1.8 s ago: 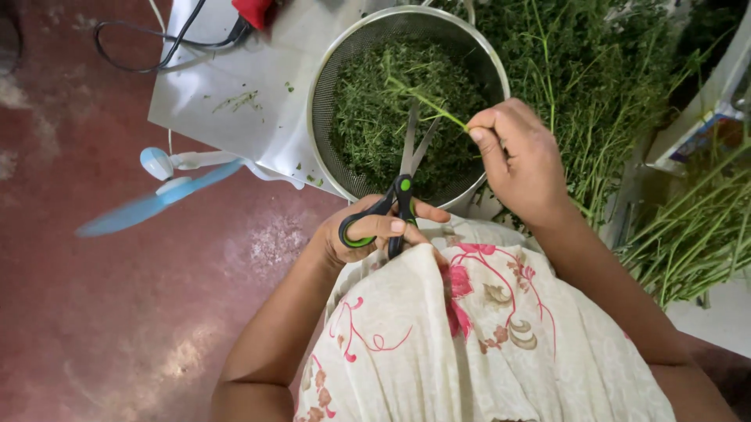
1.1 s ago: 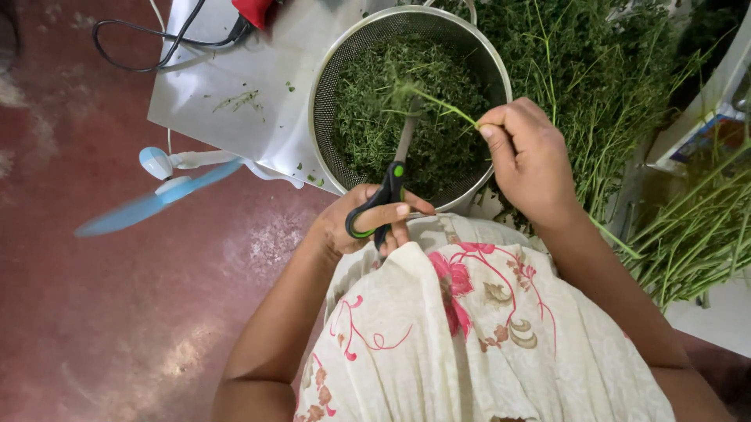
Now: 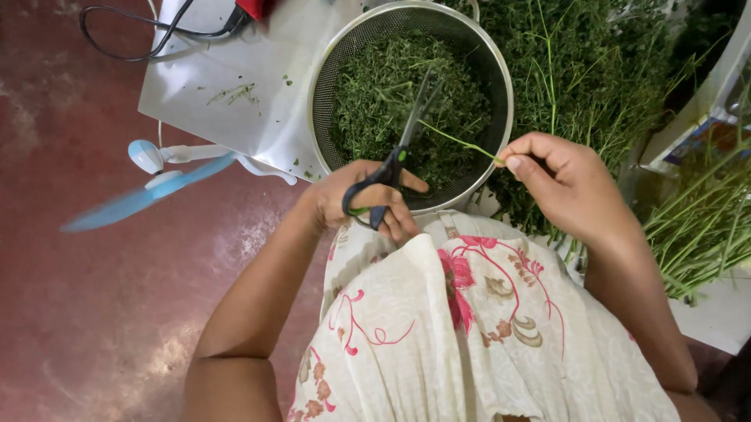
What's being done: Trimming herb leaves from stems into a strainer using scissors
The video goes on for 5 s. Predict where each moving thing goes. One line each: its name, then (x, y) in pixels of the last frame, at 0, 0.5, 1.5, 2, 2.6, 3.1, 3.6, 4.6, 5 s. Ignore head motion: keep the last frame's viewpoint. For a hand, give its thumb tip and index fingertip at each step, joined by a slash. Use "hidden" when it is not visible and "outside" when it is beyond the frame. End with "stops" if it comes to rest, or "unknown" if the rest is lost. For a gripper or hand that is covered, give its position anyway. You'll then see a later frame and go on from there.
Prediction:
black and green scissors: (400, 156) (379, 174) (419, 160) (397, 150) (398, 142) (404, 150) (437, 167) (440, 200) (435, 175)
green herb stem: (490, 156) (534, 129) (524, 152) outside hidden hidden hidden hidden hidden
long green herb stem: (550, 70) (550, 70) (550, 70) (550, 70) (550, 70) (597, 103) outside (465, 99) (480, 87)
left hand: (401, 198)/(426, 193) (382, 214)/(407, 207) (425, 203)/(441, 203) (417, 190)/(426, 177) (421, 181)/(429, 169) (428, 196)/(437, 173) (452, 235)/(473, 201) (433, 245)/(484, 246) (440, 225)/(478, 210)
right hand: (511, 158)/(497, 161) (563, 144)/(558, 139) (542, 162)/(535, 153) outside (659, 163)/(653, 163) (563, 161)/(569, 150) (694, 164)/(694, 152) (491, 117)/(498, 100) (502, 113)/(510, 97)

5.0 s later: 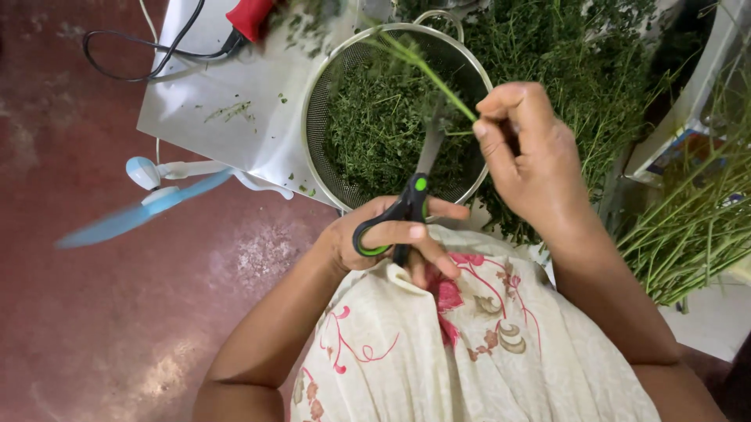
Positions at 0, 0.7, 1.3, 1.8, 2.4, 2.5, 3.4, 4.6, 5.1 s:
black and green scissors: (420, 184) (414, 187) (398, 203) (403, 200) (399, 191) (391, 180) (400, 193) (406, 185) (372, 202)
long green herb stem: (454, 100) (418, 119) (465, 113) (465, 127) (454, 147) (458, 149) (437, 132) (448, 141) (477, 103)
left hand: (425, 231)/(463, 217) (410, 240)/(459, 223) (398, 256)/(441, 221) (388, 251)/(441, 238) (387, 243)/(441, 226) (381, 229)/(435, 211) (397, 239)/(436, 219) (410, 227)/(431, 214) (364, 256)/(421, 228)
right hand: (481, 124)/(488, 109) (446, 139)/(450, 129) (495, 141)/(482, 125) (503, 151)/(489, 137) (499, 171)/(476, 163) (503, 173)/(481, 165) (451, 145)/(447, 143) (454, 138)/(447, 136) (502, 114)/(500, 108)

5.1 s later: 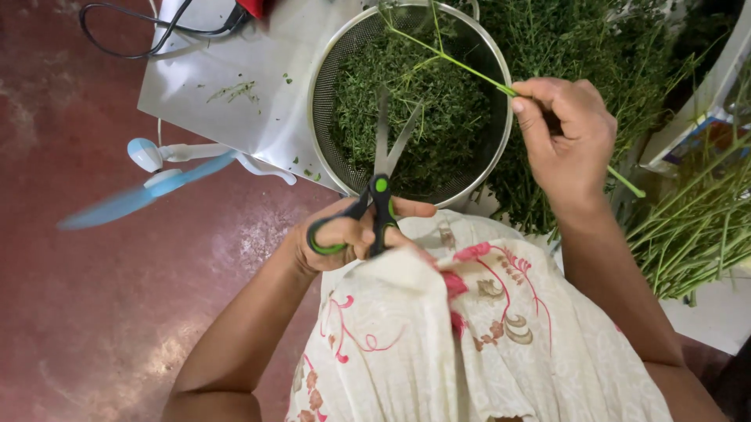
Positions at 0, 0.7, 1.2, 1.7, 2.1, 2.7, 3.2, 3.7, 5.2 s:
black and green scissors: (380, 185) (393, 157) (399, 168) (419, 157) (421, 170) (402, 165) (401, 166) (393, 140) (427, 175)
long green herb stem: (493, 83) (487, 118) (498, 105) (508, 125) (502, 140) (516, 130) (516, 138) (571, 158) hidden
left hand: (372, 240)/(430, 214) (390, 202)/(430, 192) (388, 219)/(452, 200) (419, 203)/(455, 199) (422, 216)/(458, 193) (409, 212)/(434, 200) (398, 222)/(444, 185) (409, 179)/(431, 168) (452, 219)/(435, 167)
right hand: (518, 96)/(516, 89) (500, 120)/(496, 114) (516, 107)/(512, 106) (525, 124)/(518, 127) (522, 147)/(516, 144) (540, 142)/(536, 135) (542, 149)/(536, 143) (588, 167)/(581, 163) (644, 163)/(650, 167)

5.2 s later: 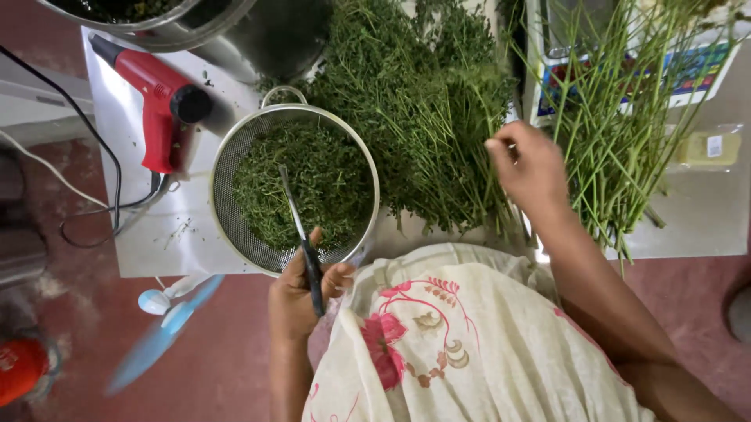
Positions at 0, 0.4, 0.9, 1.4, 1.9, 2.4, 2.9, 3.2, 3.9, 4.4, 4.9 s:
black and green scissors: (306, 244) (310, 233) (321, 263) (319, 253) (323, 245) (312, 244) (299, 257) (297, 254) (294, 246) (302, 248) (304, 246)
thin green herb stem: (493, 131) (554, 98) (369, 109) (254, 187) (290, 159) (296, 181) (295, 188) (297, 209) (312, 194) (323, 211) (340, 220)
left hand: (343, 269)/(315, 233) (347, 267)/(322, 219) (337, 315)/(373, 252) (335, 303)/(369, 247) (343, 282)/(366, 242) (328, 287)/(354, 247) (311, 301)/(343, 261) (310, 296)/(341, 258) (308, 281)/(332, 250) (311, 290)/(334, 250) (305, 288)/(332, 252)
right hand: (487, 142)/(496, 142) (566, 97)/(563, 115) (371, 110)/(382, 114) (263, 190)/(272, 195) (299, 169)/(308, 175) (309, 191)/(314, 194) (306, 195)/(311, 200) (308, 210)/(312, 215) (323, 195)/(333, 201) (334, 206)/(345, 221) (360, 220)/(374, 227)

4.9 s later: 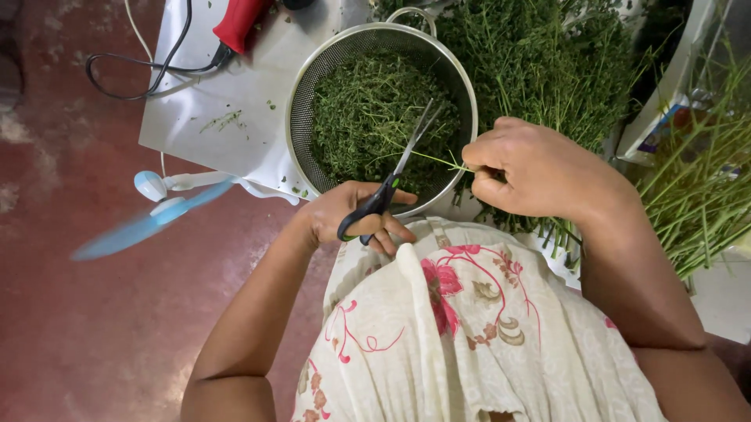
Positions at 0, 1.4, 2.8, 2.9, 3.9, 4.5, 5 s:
black and green scissors: (393, 182) (380, 160) (407, 192) (406, 189) (382, 165) (364, 208) (365, 200)
forked green herb stem: hidden hidden (600, 107) (547, 119) (503, 157) (499, 156) (481, 157)
left hand: (383, 224)/(414, 199) (394, 207)/(415, 178) (413, 236)/(438, 184) (410, 236)/(437, 185) (400, 201)/(417, 187) (343, 251)/(358, 235) (354, 238)/(374, 218)
right hand: (483, 176)/(495, 188) (653, 166)/(657, 176) (638, 165)/(631, 156) (591, 171)/(581, 162) (552, 189)/(538, 175) (565, 167)/(545, 152) (534, 161)/(517, 147)

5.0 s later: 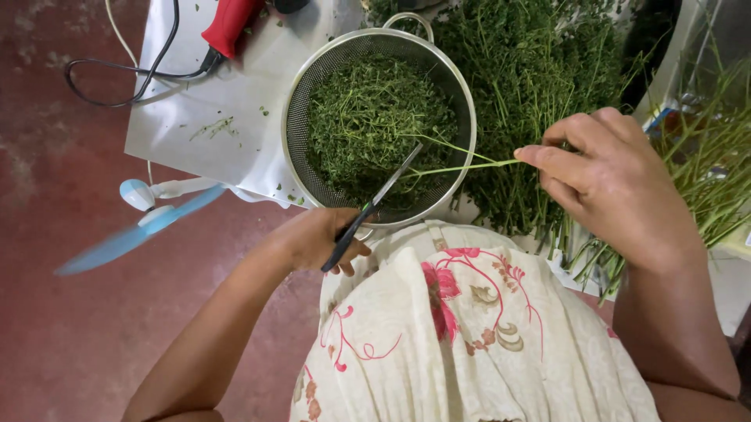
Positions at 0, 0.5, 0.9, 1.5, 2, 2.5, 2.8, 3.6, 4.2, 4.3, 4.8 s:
black and green scissors: (367, 209) (377, 200) (342, 163) (361, 152) (358, 166) (386, 159) (490, 129) (407, 183) (400, 213) (397, 212) (398, 171)
forked green herb stem: (487, 165) (456, 188) (684, 172) hidden hidden hidden hidden hidden hidden hidden hidden
bushy green herb sprig: hidden hidden hidden (568, 160) (599, 136) (677, 123) (660, 102) (590, 65) (458, 51) (464, 46) (412, 96)
left hand: (358, 248)/(377, 226) (372, 251)/(383, 226) (364, 201)/(379, 182) (387, 191)/(397, 166) (387, 204)/(395, 175) (416, 201)/(424, 175) (524, 185)/(535, 146) (427, 245)/(457, 179) (405, 269)/(423, 213) (404, 266)/(423, 210) (406, 227)/(422, 191)
right hand: (539, 169)/(523, 156) (481, 194)/(478, 181) (691, 194)/(698, 179) (556, 165)/(562, 164) (605, 158)/(610, 157) (692, 154)/(684, 154) (668, 139)/(663, 155) (595, 105)/(601, 99) (458, 69)/(463, 70) (460, 62)/(470, 63) (404, 119)/(411, 116)

